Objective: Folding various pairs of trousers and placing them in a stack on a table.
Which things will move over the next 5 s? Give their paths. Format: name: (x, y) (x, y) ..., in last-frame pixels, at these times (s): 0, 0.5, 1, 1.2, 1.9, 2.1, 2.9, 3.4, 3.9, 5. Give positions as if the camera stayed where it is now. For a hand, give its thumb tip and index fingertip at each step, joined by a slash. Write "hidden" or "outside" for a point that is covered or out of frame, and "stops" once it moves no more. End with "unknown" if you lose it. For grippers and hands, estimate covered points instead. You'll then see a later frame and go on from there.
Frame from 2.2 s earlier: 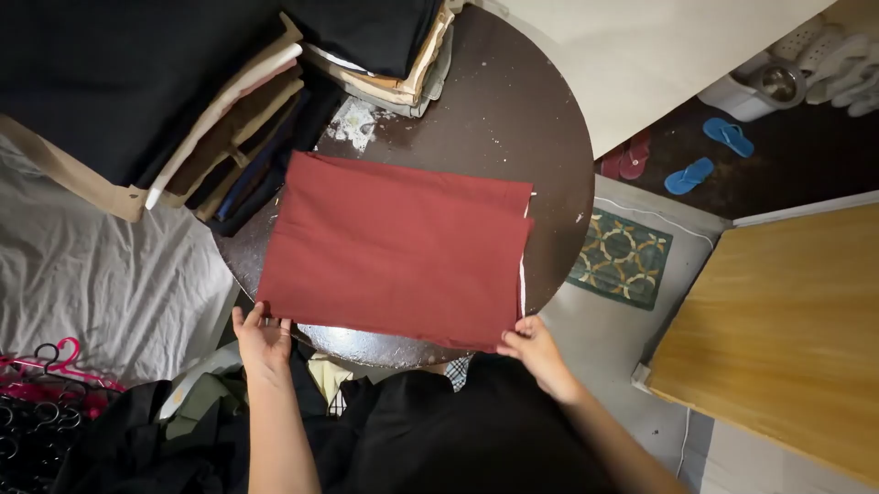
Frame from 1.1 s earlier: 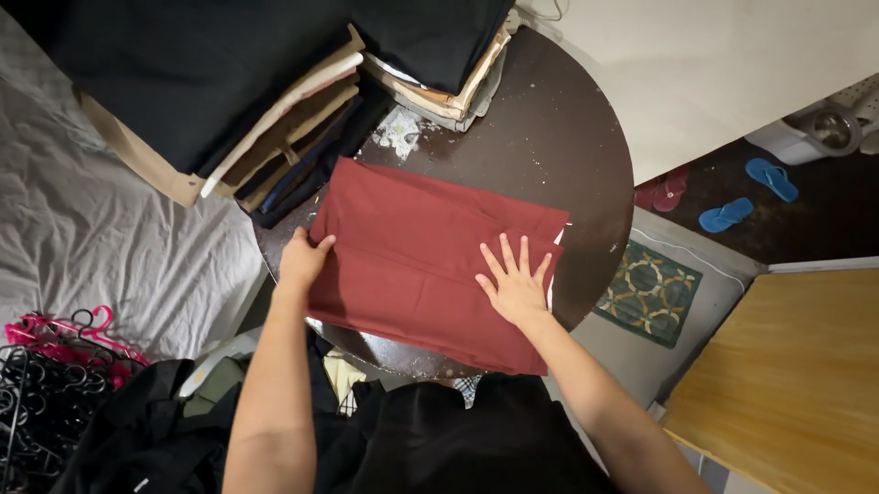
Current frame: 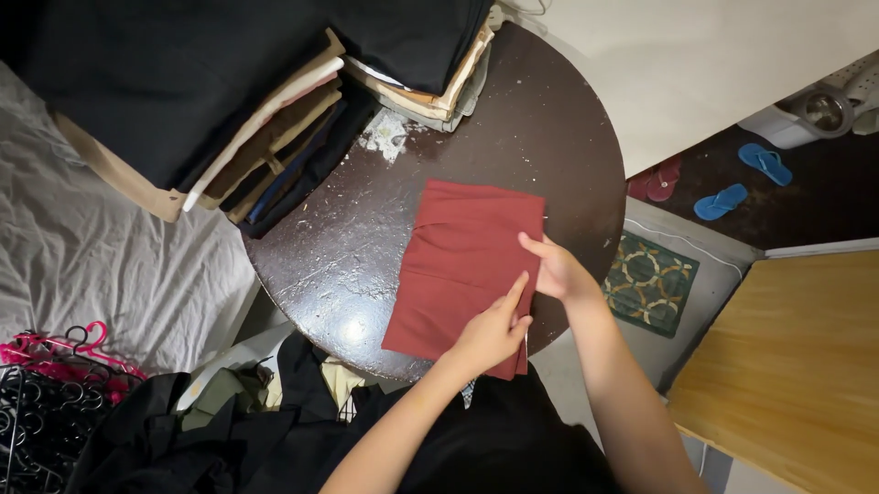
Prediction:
dark red trousers: (467, 272) (477, 273) (473, 291) (473, 288) (475, 276) (476, 269) (511, 279) (452, 312) (458, 312) (460, 291)
left hand: (527, 323)/(521, 274) (444, 328)/(417, 279) (400, 293)/(401, 297) (408, 308)/(405, 308) (408, 317)/(386, 293) (482, 345)/(480, 297) (493, 365)/(491, 309) (366, 304)/(369, 303) (372, 281)/(380, 277) (477, 293)/(488, 291)
right hand: (523, 235)/(511, 219) (535, 238)/(541, 231) (421, 208)/(429, 197) (441, 192)/(452, 189) (499, 137)/(510, 122) (556, 228)/(569, 215) (540, 282)/(525, 282) (528, 275)/(524, 255) (501, 248)/(511, 226) (480, 296)/(488, 292)

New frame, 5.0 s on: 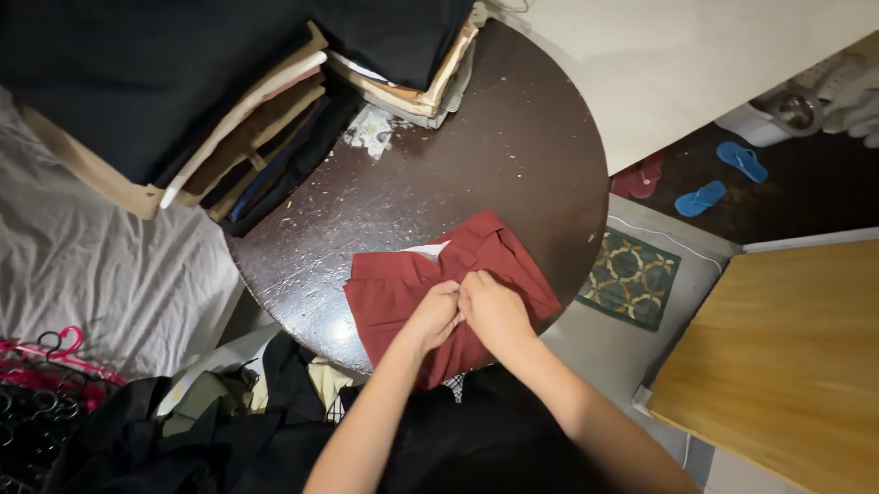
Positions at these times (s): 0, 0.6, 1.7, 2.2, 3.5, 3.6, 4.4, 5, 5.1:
dark red trousers: (446, 291) (455, 288) (461, 287) (466, 281) (434, 305) (443, 313) outside outside (30, 79)
left hand: (465, 292)/(475, 291) (485, 289)/(489, 297) (509, 294)/(522, 284) (506, 271)/(531, 276) (369, 317)/(345, 318) (386, 311)/(375, 317) outside outside outside/(17, 151)
right hand: (466, 295)/(474, 291) (526, 278)/(527, 269) (512, 275)/(511, 269) (560, 265)/(560, 254) (502, 261)/(522, 246) (497, 273)/(500, 268) outside outside outside

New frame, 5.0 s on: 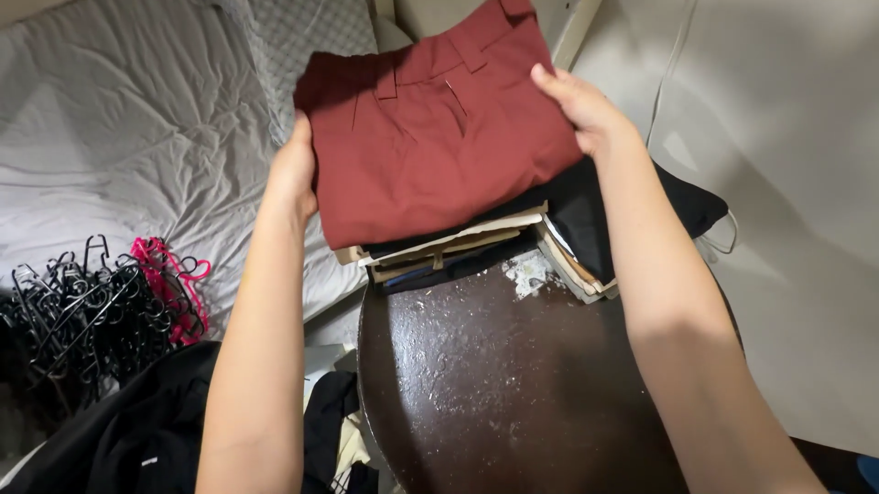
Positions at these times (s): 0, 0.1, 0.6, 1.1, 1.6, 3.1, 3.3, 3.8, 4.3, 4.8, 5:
black drawstring trousers: hidden hidden hidden hidden (289, 461) outside outside outside outside outside outside
left hand: (301, 109)/(341, 117) (313, 135)/(343, 150) (371, 328)/(388, 338) outside outside outside outside outside outside outside outside
right hand: (534, 72)/(515, 76) (526, 99)/(517, 108) (508, 323)/(497, 316) outside (238, 431)/(223, 392) outside outside outside outside outside outside

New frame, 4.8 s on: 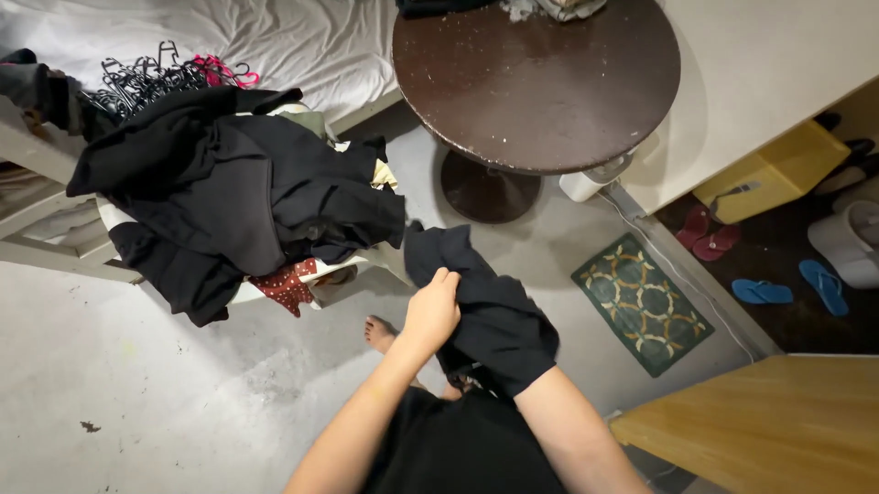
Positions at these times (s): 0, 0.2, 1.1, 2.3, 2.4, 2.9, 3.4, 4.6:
black drawstring trousers: (492, 313) (484, 308) (528, 306) (459, 337) (450, 351) (467, 313) (484, 278) (471, 312)
left hand: (447, 299)/(452, 277) (510, 377)/(495, 366) (451, 310)/(453, 344) (381, 337)/(387, 346) (398, 327)/(392, 323) (434, 291)/(453, 289) (460, 322)/(483, 305) (464, 287)/(458, 269)
right hand: (476, 302)/(466, 294) (460, 283)/(449, 275) (435, 288)/(455, 267) (546, 240)/(549, 235) (488, 304)/(486, 290) (475, 320)/(465, 319) (503, 285)/(493, 281) (429, 301)/(438, 268)

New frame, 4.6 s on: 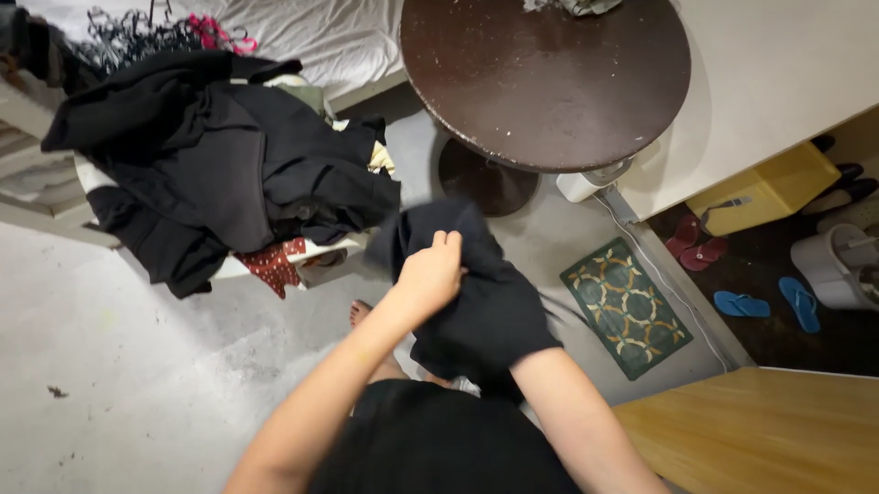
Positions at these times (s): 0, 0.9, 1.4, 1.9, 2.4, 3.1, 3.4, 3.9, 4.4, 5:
black drawstring trousers: (474, 302) (498, 340) (470, 301) (405, 279) (395, 263) (476, 252) (478, 229) (500, 185) (460, 153) (476, 194)
left hand: (468, 276)/(463, 256) (519, 365)/(503, 348) (488, 318)/(494, 313) (209, 287)/(212, 291) (384, 240)/(403, 243) (450, 319)/(441, 310) (395, 213)/(396, 205) (431, 157)/(428, 139) (374, 99)/(371, 75) (384, 182)/(378, 146)
right hand: (433, 288)/(444, 254) (450, 329)/(459, 300) (446, 284)/(448, 274) (572, 249)/(575, 258) (413, 327)/(432, 264) (542, 190)/(537, 172) (580, 168)/(574, 142) (651, 136)/(643, 103) (588, 101)/(583, 82) (600, 117)/(595, 102)

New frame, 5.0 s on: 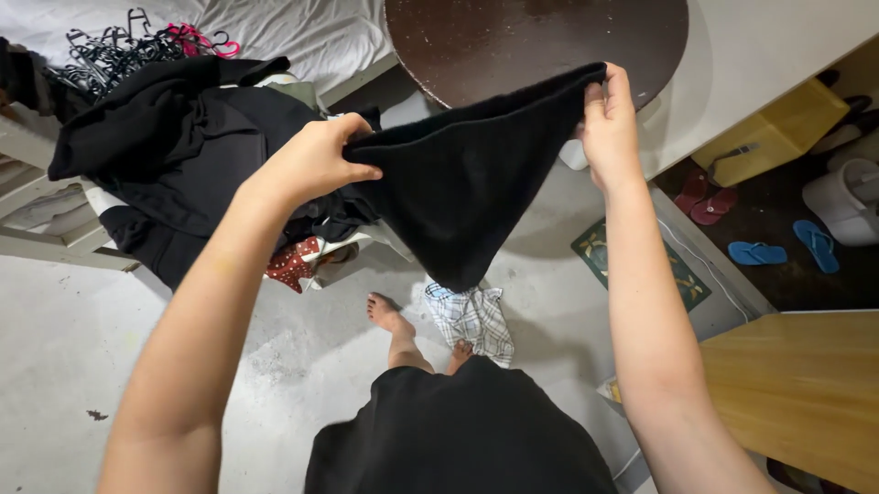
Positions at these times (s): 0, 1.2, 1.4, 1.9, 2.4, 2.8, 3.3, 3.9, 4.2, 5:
black drawstring trousers: (470, 178) (454, 303) (449, 306) (454, 226) (514, 148) (660, 136) (655, 32) (482, 68) (478, 55) (469, 46)
left hand: (376, 176)/(365, 141) (402, 282)/(411, 285) (392, 279)/(400, 278) (377, 198)/(384, 204) (467, 86)/(475, 84) (661, 117)/(634, 127) (586, 47)/(571, 70) (381, 57)/(387, 59) (395, 55)/(406, 58) (372, 70)/(378, 70)
right hand: (589, 85)/(583, 70) (494, 268)/(483, 264) (498, 259)/(493, 252) (529, 180)/(520, 182) (626, 68)/(608, 62) (777, 79)/(794, 64) outside (462, 9)/outside (565, 97)/(577, 95) (568, 46)/(572, 31)

